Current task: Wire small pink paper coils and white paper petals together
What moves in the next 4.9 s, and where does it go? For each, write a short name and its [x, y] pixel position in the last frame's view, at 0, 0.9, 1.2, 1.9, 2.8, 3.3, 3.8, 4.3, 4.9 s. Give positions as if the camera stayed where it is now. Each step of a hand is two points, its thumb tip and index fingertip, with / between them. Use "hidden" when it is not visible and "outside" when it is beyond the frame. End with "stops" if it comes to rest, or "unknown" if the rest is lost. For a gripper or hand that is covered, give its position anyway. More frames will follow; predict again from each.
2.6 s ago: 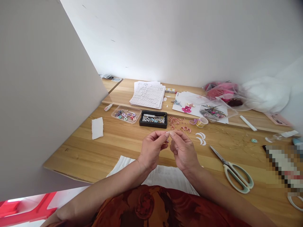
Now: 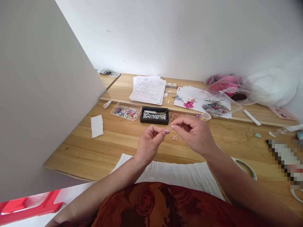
thin wired paper petal strip: [168, 131] [163, 127] [164, 129] [167, 130] [164, 127] [167, 131] [163, 126] [166, 131] [163, 126]
left hand: [167, 130]/[165, 132] [163, 126]/[161, 129] [163, 127]/[162, 129] [166, 129]/[163, 132] [162, 127]/[161, 129] [167, 130]/[164, 133] [162, 126]/[160, 129] [166, 130]/[164, 133] [163, 126]/[161, 129]
right hand: [173, 125]/[172, 127] [163, 137]/[163, 138] [169, 137]/[165, 138] [172, 125]/[172, 126] [165, 140]/[162, 141] [169, 124]/[169, 127] [162, 134]/[165, 137] [173, 131]/[170, 135] [163, 136]/[165, 139]

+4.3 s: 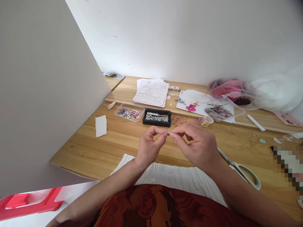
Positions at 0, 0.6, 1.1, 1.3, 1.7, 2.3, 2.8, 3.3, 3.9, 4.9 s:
right hand: [175, 133]/[172, 137] [165, 137]/[167, 141] [177, 129]/[175, 133] [175, 125]/[175, 128] [167, 138]/[168, 140] [176, 127]/[175, 128] [168, 137]/[170, 140] [178, 134]/[175, 136] [168, 136]/[170, 139] [171, 132]/[174, 136]

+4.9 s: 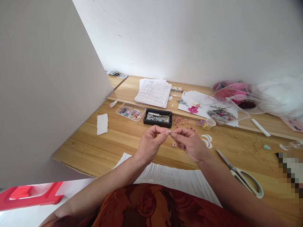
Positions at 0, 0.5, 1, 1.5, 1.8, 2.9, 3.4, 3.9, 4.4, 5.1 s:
thin wired paper petal strip: [169, 132] [169, 132] [173, 134] [169, 131] [174, 137] [174, 138] [171, 132] [174, 138] [171, 132] [173, 136]
small pink thread spool: [174, 144] [175, 145] [175, 145] [176, 146] [176, 147] [178, 146] [179, 150] [179, 154] [174, 165] [176, 157]
left hand: [170, 131]/[166, 134] [169, 131]/[166, 134] [173, 135]/[169, 138] [170, 131]/[167, 134] [175, 136]/[170, 139] [175, 137]/[170, 139] [172, 131]/[168, 134] [176, 137]/[171, 139] [173, 132]/[168, 135] [174, 135]/[170, 137]
right hand: [171, 134]/[174, 137] [174, 144]/[172, 146] [173, 131]/[175, 133] [174, 145]/[172, 148] [181, 130]/[179, 134] [182, 130]/[179, 134] [171, 140]/[174, 145] [182, 133]/[178, 135] [171, 136]/[173, 139] [181, 131]/[179, 133]

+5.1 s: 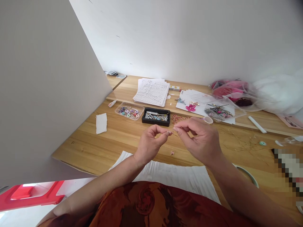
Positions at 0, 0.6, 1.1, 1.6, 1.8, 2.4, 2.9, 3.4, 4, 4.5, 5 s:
thin wired paper petal strip: [170, 133] [171, 130] [167, 124] [171, 126] [169, 120] [170, 121] [169, 116] [173, 121] [169, 117] [174, 124] [170, 120]
small pink thread spool: [172, 153] [172, 151] [171, 152] [170, 153] [171, 155] [170, 151] [165, 152] [169, 149] [174, 151] [170, 154] [168, 157]
left hand: [171, 132]/[167, 134] [173, 129]/[168, 132] [166, 123]/[165, 126] [171, 125]/[168, 128] [169, 119]/[166, 122] [171, 119]/[168, 122] [169, 116]/[167, 119] [173, 121]/[169, 123] [169, 117]/[166, 120] [175, 124]/[171, 127] [170, 120]/[167, 123]
right hand: [177, 128]/[175, 130] [171, 125]/[173, 128] [169, 138]/[167, 141] [171, 119]/[173, 121] [169, 123]/[171, 128] [177, 115]/[175, 117] [171, 122]/[173, 128] [181, 115]/[177, 117] [167, 131]/[169, 136] [178, 115]/[177, 117] [167, 130]/[170, 136]

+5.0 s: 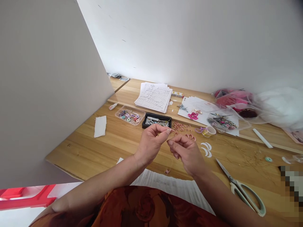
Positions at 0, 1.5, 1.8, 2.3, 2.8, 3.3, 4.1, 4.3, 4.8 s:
thin wired paper petal strip: [171, 131] [174, 137] [174, 137] [170, 132] [176, 141] [172, 135] [173, 135] [173, 135] [172, 132]
left hand: [171, 130]/[168, 133] [175, 136]/[170, 139] [176, 136]/[171, 138] [171, 132]/[167, 134] [178, 140]/[173, 143] [171, 134]/[168, 136] [172, 133]/[167, 136] stops
right hand: [168, 141]/[171, 147] [181, 134]/[176, 136] [176, 129]/[176, 131] [168, 146]/[169, 150] [177, 130]/[177, 132] [177, 149]/[175, 152] [171, 141]/[174, 146] [172, 140]/[173, 138] [181, 133]/[177, 135]

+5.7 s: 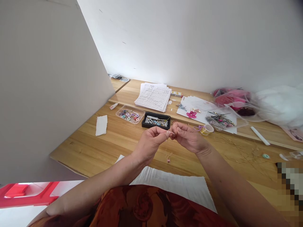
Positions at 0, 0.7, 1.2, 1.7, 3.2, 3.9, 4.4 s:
small pink thread spool: [168, 161] [168, 161] [168, 160] [167, 160] [166, 166] [165, 161] [170, 167]
right hand: [176, 128]/[176, 135] [175, 135]/[174, 137] [176, 137]/[177, 139] [175, 139]/[176, 140] [172, 131]/[171, 134] [172, 140]/[169, 142] [169, 127]/[171, 129]

